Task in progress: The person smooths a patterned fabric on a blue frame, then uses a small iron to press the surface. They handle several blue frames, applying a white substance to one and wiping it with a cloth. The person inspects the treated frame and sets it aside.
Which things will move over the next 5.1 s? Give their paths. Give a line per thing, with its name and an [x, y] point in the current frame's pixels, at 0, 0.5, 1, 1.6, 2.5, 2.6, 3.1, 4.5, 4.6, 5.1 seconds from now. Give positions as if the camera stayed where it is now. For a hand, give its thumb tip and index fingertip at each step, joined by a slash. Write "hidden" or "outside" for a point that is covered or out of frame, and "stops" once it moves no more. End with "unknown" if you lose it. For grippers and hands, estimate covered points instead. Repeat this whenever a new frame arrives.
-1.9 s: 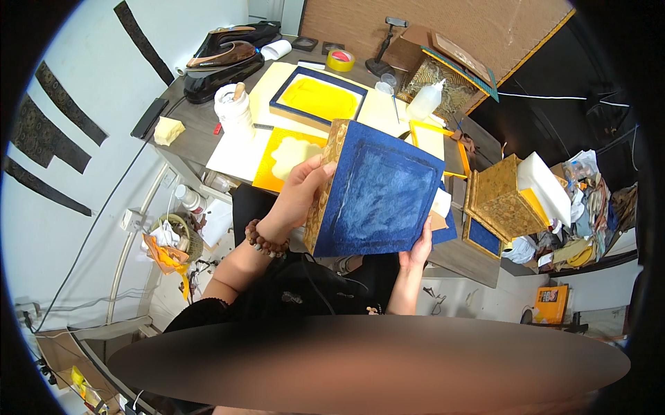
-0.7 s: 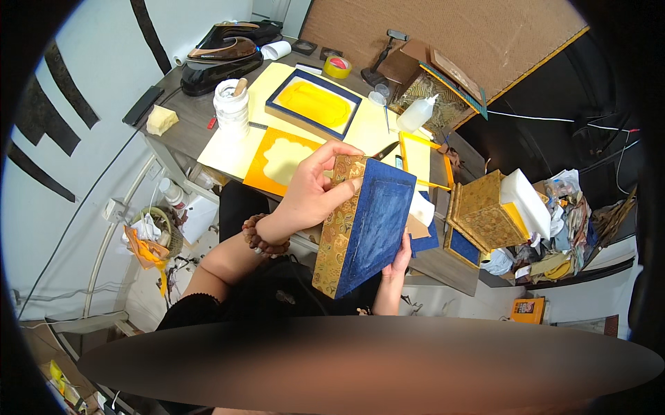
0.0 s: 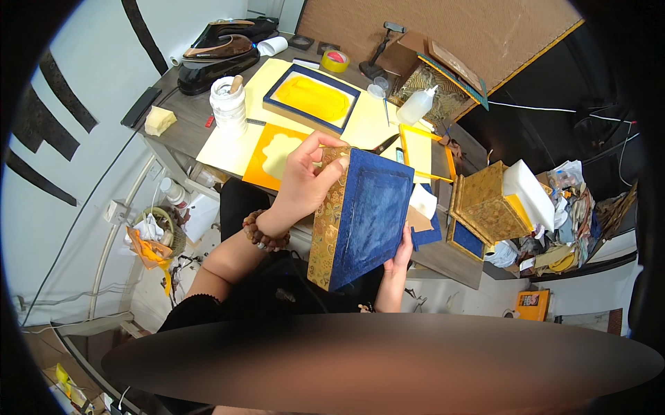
blue box lid with gold patterned sides: [365, 214] [359, 214] [354, 215] [370, 209] [368, 226] [361, 229] [340, 231] [326, 237] stops
left hand: [346, 161]/[345, 148] [326, 157]/[335, 149] [303, 161]/[316, 151] [297, 173]/[315, 170] [298, 212]/[318, 190] [288, 220]/[309, 200] [276, 237]/[293, 217] [285, 211]/[302, 172] stops
right hand: [407, 224]/[394, 213] [406, 223]/[395, 212] [414, 218]/[401, 208] [436, 200]/[423, 191] [432, 205]/[418, 200] [423, 198]/[410, 195] [397, 189]/[384, 190] [373, 188]/[361, 188] stops

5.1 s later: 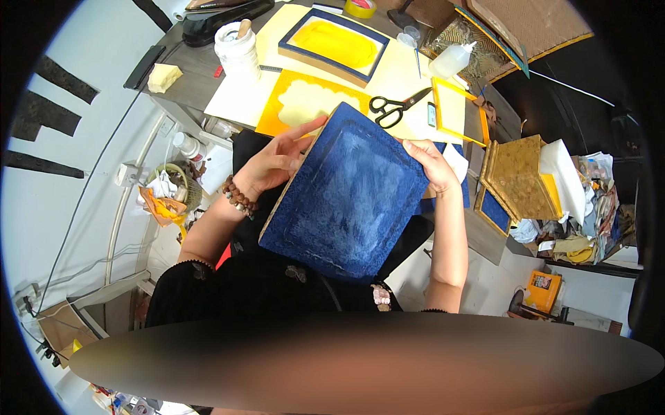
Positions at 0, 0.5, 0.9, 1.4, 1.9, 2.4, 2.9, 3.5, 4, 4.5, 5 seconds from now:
blue box lid with gold patterned sides: [347, 194] [346, 196] [342, 195] [344, 191] [350, 156] [367, 188] [372, 189] [374, 190] [375, 186] [364, 173] [357, 214]
left hand: [302, 164]/[326, 121] [306, 156]/[317, 129] [314, 131]/[333, 104] [311, 112]/[328, 94] [304, 109]/[307, 70] [334, 151]/[340, 127] [328, 144]/[338, 129] [326, 146]/[331, 137] [314, 127]/[311, 128] [275, 188]/[303, 126] [293, 231]/[309, 176]
right hand: [403, 143]/[388, 142] [401, 144]/[386, 143] [396, 144]/[382, 141] [425, 121]/[391, 119] [406, 132]/[386, 125] [413, 152]/[392, 143] [420, 152]/[397, 145] [428, 156]/[407, 146] [432, 152]/[414, 144] [402, 114]/[385, 113] [384, 163]/[374, 155]

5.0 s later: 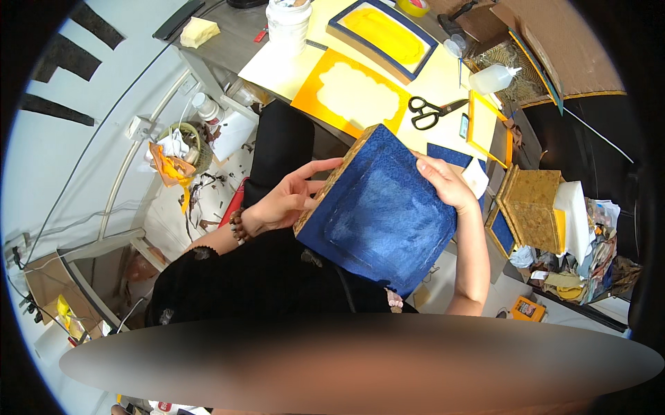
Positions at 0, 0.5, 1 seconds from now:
left hand: [316, 215]/[340, 162] [304, 234]/[336, 163] [304, 230]/[337, 171]

